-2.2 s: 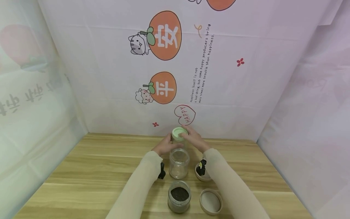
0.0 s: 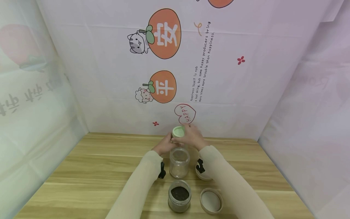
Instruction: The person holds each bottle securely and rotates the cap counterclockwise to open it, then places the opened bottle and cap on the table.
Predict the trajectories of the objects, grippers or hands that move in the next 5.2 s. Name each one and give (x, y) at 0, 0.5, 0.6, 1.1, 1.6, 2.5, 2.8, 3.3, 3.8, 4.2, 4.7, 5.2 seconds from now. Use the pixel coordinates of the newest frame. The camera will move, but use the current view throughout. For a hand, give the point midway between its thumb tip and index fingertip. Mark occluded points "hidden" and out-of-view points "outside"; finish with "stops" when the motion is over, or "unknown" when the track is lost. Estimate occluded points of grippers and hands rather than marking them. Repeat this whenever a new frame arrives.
light green jar lid: (179, 132) (179, 132) (179, 132) (180, 125) (182, 126) (194, 125) (198, 128) (201, 135) (202, 142) (202, 146) (202, 149) (202, 151)
right hand: (180, 132) (180, 131) (180, 131) (181, 127) (183, 126) (194, 124) (198, 127) (202, 133) (206, 141) (206, 145) (205, 148) (206, 149)

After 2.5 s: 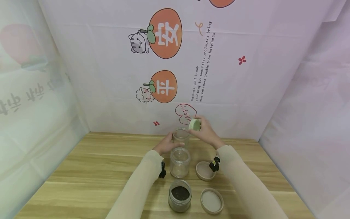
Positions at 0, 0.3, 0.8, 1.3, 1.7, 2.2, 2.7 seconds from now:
light green jar lid: (195, 125) (199, 128) (201, 135) (203, 142) (203, 146) (203, 149) (203, 150)
right hand: (195, 124) (199, 127) (203, 133) (207, 141) (207, 145) (206, 148) (207, 149)

